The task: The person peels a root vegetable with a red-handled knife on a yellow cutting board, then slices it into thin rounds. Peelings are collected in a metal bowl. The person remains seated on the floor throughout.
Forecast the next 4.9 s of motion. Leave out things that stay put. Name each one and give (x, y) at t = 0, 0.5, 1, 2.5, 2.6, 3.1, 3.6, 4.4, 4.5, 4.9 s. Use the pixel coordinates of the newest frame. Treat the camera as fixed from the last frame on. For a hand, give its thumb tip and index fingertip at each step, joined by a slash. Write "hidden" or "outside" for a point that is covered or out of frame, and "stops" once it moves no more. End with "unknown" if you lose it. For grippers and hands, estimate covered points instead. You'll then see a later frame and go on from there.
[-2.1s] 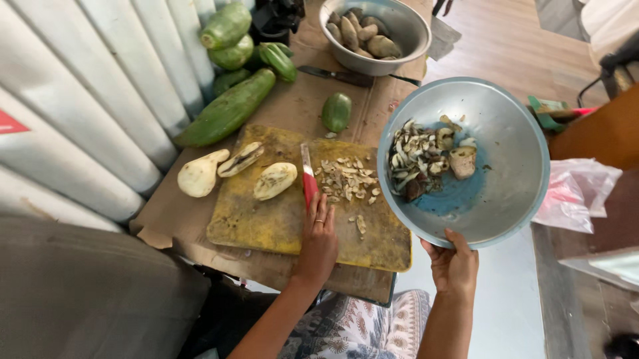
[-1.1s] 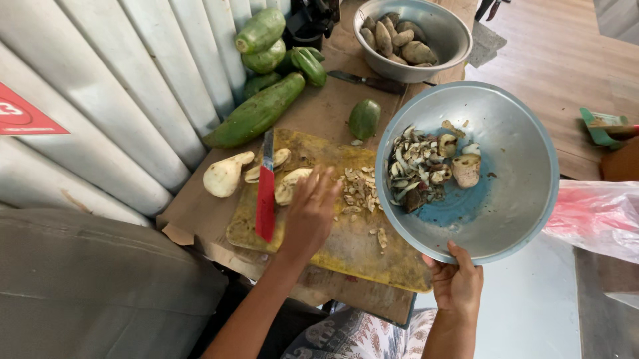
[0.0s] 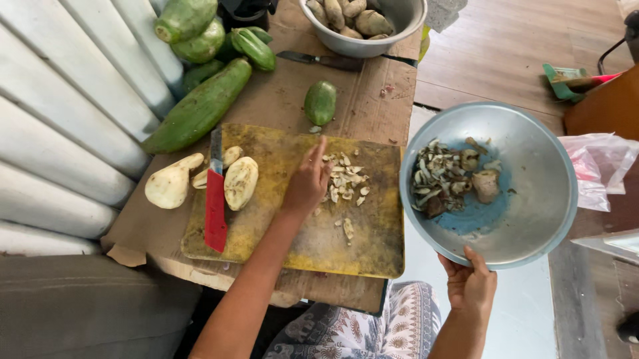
metal bowl with blue bottom: (488, 185) (484, 194) (493, 206) (442, 217) (440, 215) (434, 216) (435, 219) (512, 213) (487, 186) (364, 108)
small curved green papaya: (321, 103) (321, 103) (321, 103) (321, 103) (321, 103) (321, 103) (321, 103) (321, 103) (308, 112) (251, 74)
pile of vegetable peelings: (344, 179) (331, 180) (338, 184) hidden hidden hidden hidden hidden hidden hidden
left hand: (330, 158)/(319, 136) (314, 133)/(301, 130) (337, 151)/(337, 145) (481, 186)/(471, 168) (465, 188)/(449, 160) (422, 233)/(377, 187) (396, 179)/(346, 151) (327, 127)/(289, 101) (324, 125)/(288, 104) (273, 95)/(230, 76)
right hand: (472, 247)/(464, 242) (471, 254)/(461, 250) (474, 263)/(467, 258) (428, 260)/(418, 260) (425, 260)/(416, 260) (428, 265)/(419, 262) (431, 266)/(420, 266) (485, 271)/(477, 264) (473, 247)/(459, 243) (382, 156)/(370, 161)

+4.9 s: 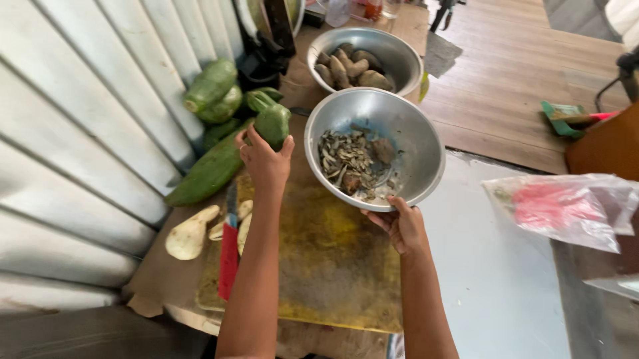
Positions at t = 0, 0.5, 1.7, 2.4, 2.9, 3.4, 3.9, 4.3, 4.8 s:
metal bowl with blue bottom: (374, 150) (334, 140) (325, 129) stops
red-handled knife: (230, 242) (230, 242) (230, 229) (359, 265) (361, 256) (358, 252) (352, 239) (365, 254) (357, 247)
peeled oval root vegetable: (245, 234) (245, 234) (245, 234) (309, 232) (333, 224) stops
small curved green papaya: (272, 125) (226, 134) (189, 127) stops
left hand: (291, 141)/(253, 127) (238, 150)/(202, 129) (176, 203)/(165, 189) (311, 244)/(304, 216) (350, 226)/(333, 212) (352, 224)/(335, 211) (354, 225)/(335, 212) (354, 220)/(334, 210) (355, 217)/(335, 209)
right hand: (394, 195)/(382, 199) (357, 177)/(349, 188) (228, 254)/(241, 233) (359, 279)/(365, 255) (377, 298)/(377, 253) (374, 302)/(373, 251) (362, 270)/(366, 229) (382, 300)/(381, 253) (374, 295)/(373, 248)

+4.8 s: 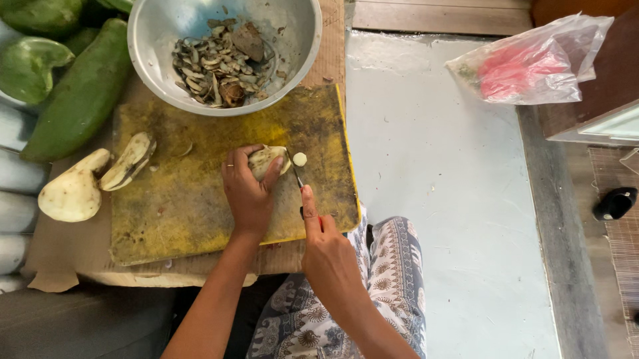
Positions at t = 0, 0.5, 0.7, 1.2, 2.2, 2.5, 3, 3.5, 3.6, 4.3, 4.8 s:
red-handled knife: (301, 187) (291, 168) (304, 200) (301, 192) (320, 195) (305, 194) (300, 190) (292, 164) (291, 162) (300, 188) (294, 166)
right hand: (321, 241)/(311, 190) (309, 216)/(300, 169) (321, 244)/(314, 197) (322, 243)/(312, 191) (334, 237)/(334, 193) (325, 242)/(315, 189) (316, 244)/(306, 190) (311, 212)/(301, 164) (310, 212)/(300, 164) (317, 241)/(309, 190) (311, 218)/(304, 170)

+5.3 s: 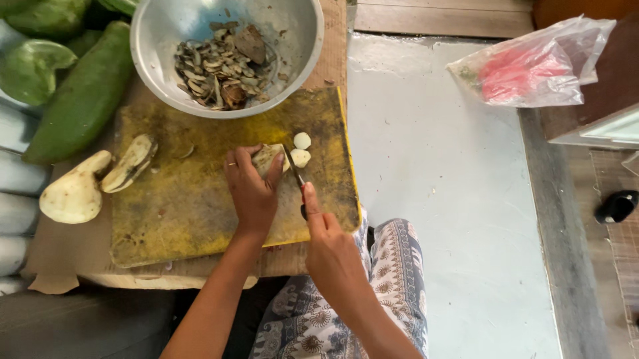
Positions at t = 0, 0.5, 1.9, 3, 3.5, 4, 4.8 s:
red-handled knife: (302, 186) (298, 185) (300, 202) (299, 188) (295, 170) (292, 170) (308, 190)
right hand: (325, 237)/(314, 186) (315, 240)/(306, 188) (319, 248)/(311, 196) (315, 241)/(307, 190) (310, 222)/(303, 172) (308, 219)/(301, 171) (322, 237)/(317, 186)

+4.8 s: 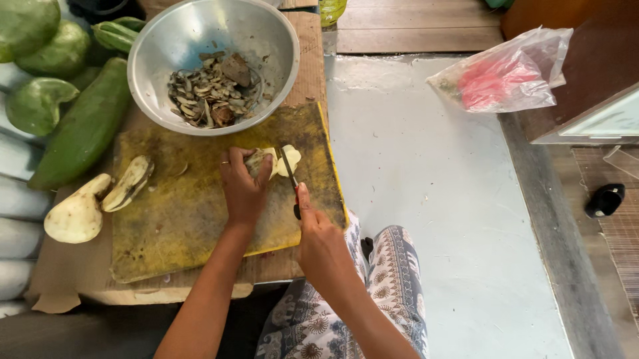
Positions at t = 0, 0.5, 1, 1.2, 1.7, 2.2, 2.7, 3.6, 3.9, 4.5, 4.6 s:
red-handled knife: (296, 187) (287, 187) (286, 179) (286, 177) (290, 188) (286, 188) (287, 184) (282, 175) (284, 179) (301, 203) (295, 191)
right hand: (311, 231)/(304, 183) (298, 233)/(295, 188) (299, 225)/(292, 179) (300, 219)/(292, 176) (310, 242)/(300, 189) (302, 236)/(295, 191) (304, 235)/(294, 186) (297, 222)/(291, 177) (299, 225)/(292, 181) (314, 241)/(312, 199) (312, 237)/(305, 188)

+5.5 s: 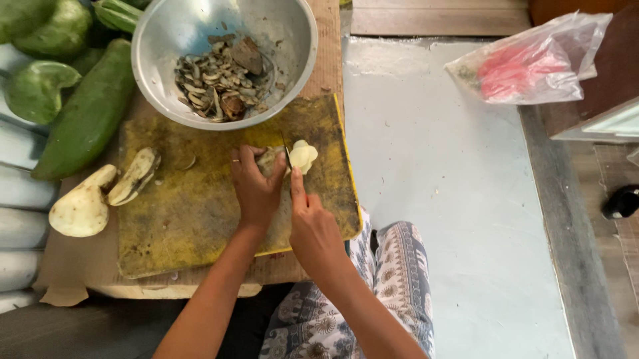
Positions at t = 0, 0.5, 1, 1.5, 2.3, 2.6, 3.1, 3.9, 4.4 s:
red-handled knife: (291, 171) (295, 179) (299, 197) (309, 201) (303, 194) (301, 188) (303, 186) (300, 190) (307, 190)
right hand: (306, 220)/(301, 171) (310, 223)/(303, 178) (315, 236)/(306, 192) (315, 237)/(317, 194) (308, 226)/(313, 189) (317, 235)/(309, 188) (309, 215)/(311, 180) (320, 239)/(309, 193) (318, 231)/(318, 191)

